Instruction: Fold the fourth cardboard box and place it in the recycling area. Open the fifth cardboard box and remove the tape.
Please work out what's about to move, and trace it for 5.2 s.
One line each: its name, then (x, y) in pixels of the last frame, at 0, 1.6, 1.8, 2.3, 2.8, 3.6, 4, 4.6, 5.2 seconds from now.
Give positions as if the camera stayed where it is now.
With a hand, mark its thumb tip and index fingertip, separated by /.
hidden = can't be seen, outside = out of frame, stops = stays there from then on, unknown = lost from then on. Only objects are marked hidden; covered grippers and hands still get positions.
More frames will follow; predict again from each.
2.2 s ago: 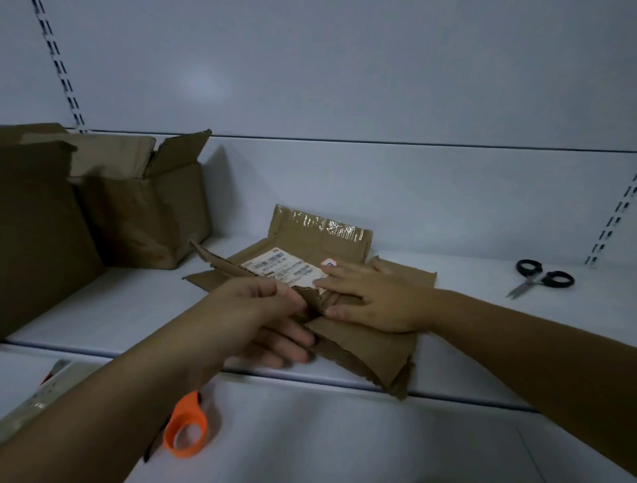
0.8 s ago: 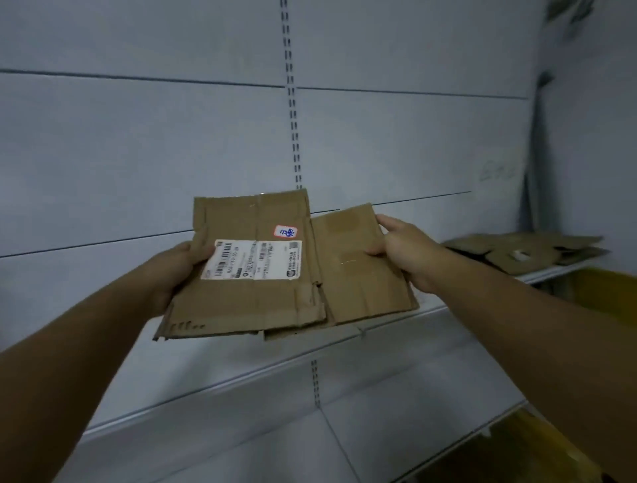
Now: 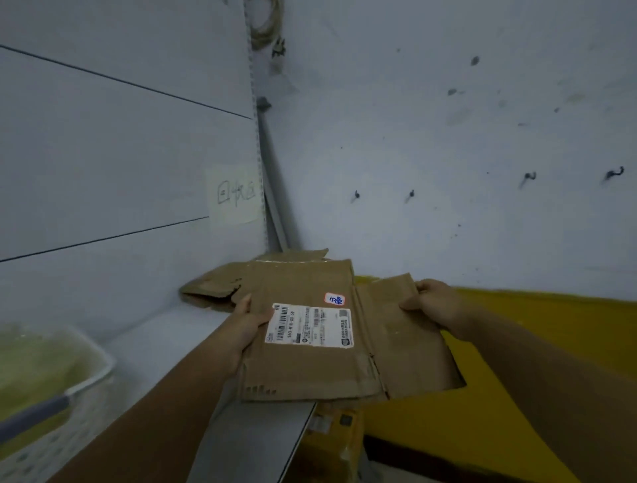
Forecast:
flattened cardboard box with shipping label and red-blue sticker: (343, 334) (248, 278) (245, 283) (243, 282) (249, 274) hidden hidden hidden hidden
left hand: (276, 306)/(265, 290) (253, 284)/(238, 281) (250, 284)/(228, 284) (238, 285)/(216, 281) (239, 280)/(217, 281) unknown
right hand: (397, 299)/(397, 297) (277, 253)/(272, 249) (258, 279)/(244, 270) stops

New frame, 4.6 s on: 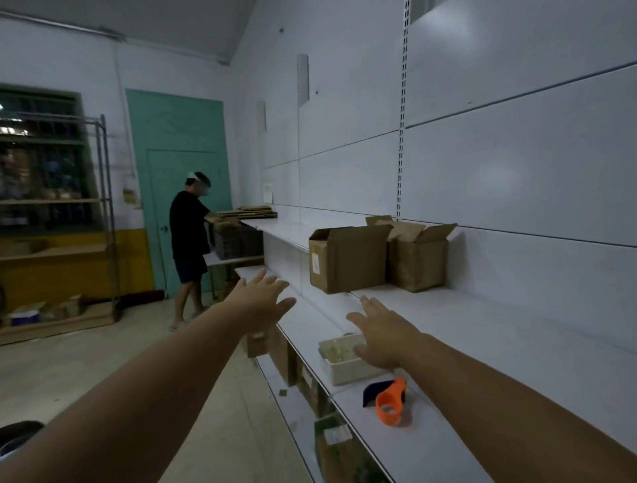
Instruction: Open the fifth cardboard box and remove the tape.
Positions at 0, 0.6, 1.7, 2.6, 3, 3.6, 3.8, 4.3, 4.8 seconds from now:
small taped cardboard box with barcode label: (348, 259) (348, 259) (360, 230) (495, 309) (524, 307) (523, 309) (513, 303) stops
strip of clear packing tape: hidden hidden (333, 243) (453, 260) (524, 270) stops
left hand: (290, 301)/(290, 281) (291, 278)/(292, 261) (324, 193)/(330, 197) (452, 245)/(468, 258) (490, 302)/(498, 263) (499, 297)/(492, 263) (491, 290)/(487, 263) (493, 299)/(487, 262) (485, 281)/(485, 260)
right hand: (352, 339)/(344, 306) (310, 283)/(307, 263) (361, 220)/(368, 219) (530, 235)/(532, 233) (552, 263)/(525, 270) (489, 283)/(514, 271) (494, 302)/(511, 259) (500, 286)/(516, 265) (512, 279)/(515, 256)

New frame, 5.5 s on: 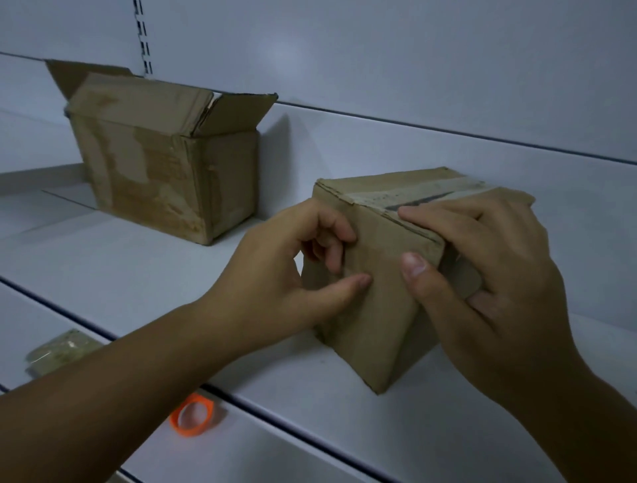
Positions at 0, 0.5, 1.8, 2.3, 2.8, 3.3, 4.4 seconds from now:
left hand: (370, 275)/(355, 239) (370, 281)/(355, 240) (356, 288)/(362, 238) (354, 304)/(365, 245) (363, 277)/(359, 233) (357, 255)/(356, 224) (368, 284)/(353, 207)
right hand: (410, 244)/(404, 204) (406, 244)/(403, 207) (419, 243)/(408, 215) (414, 241)/(403, 213) (418, 241)/(402, 213) (415, 242)/(394, 219) (433, 238)/(407, 221)

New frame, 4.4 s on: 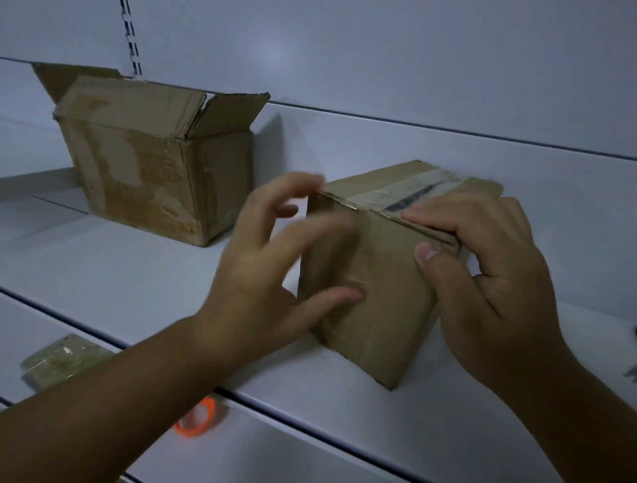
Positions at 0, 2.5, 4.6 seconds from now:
small taped cardboard box with barcode label: (388, 269) (422, 215) (404, 272)
strip of clear packing tape: (403, 192) (444, 126) (598, 229)
left hand: (366, 281)/(350, 206) (460, 61)/(446, 65) (461, 209)/(464, 195)
right hand: (428, 234)/(403, 218) (452, 219)/(466, 164) outside

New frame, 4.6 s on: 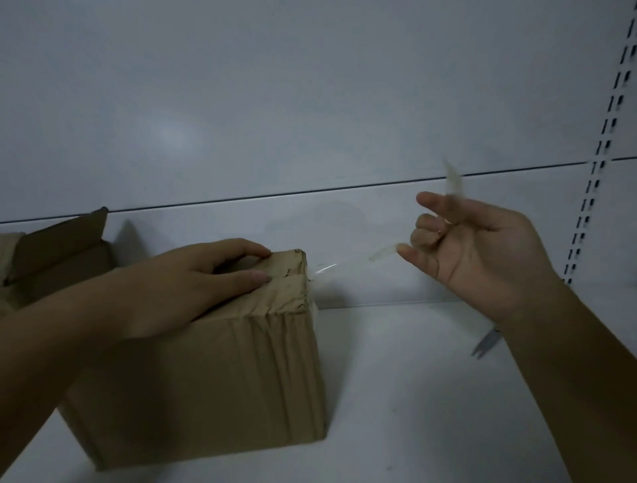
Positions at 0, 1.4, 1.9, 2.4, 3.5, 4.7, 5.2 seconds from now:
small taped cardboard box with barcode label: (204, 364) (221, 365) (218, 365) (217, 309) stops
strip of clear packing tape: (383, 253) (365, 310) (486, 256) (362, 223) outside outside hidden
left hand: (270, 274)/(282, 257) (318, 264)/(297, 284) (324, 259)/(307, 274) (377, 272)/(408, 157) outside outside (487, 168)/(474, 174)
right hand: (446, 194)/(420, 199) (374, 324)/(405, 329) (470, 229)/(489, 248) (375, 202)/(336, 218) outside outside (541, 229)/(506, 209)

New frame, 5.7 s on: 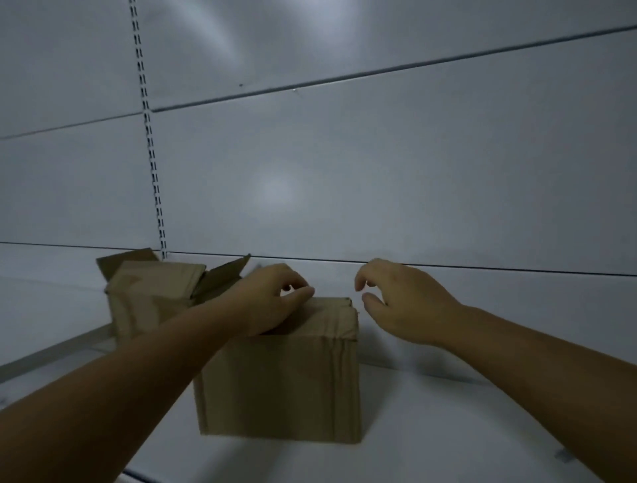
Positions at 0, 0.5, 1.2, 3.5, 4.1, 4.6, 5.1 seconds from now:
small taped cardboard box with barcode label: (281, 368) (265, 358) (272, 357) (291, 423) (314, 433) (332, 423) (349, 426)
left hand: (315, 287)/(316, 289) (282, 334)/(289, 322) (291, 444)/(306, 389) unknown
right hand: (361, 289)/(352, 282) (315, 313)/(324, 301) (295, 273)/(322, 289) (342, 348)/(347, 339) (374, 393)/(387, 363) (400, 407)/(433, 412) (421, 413)/(430, 402)

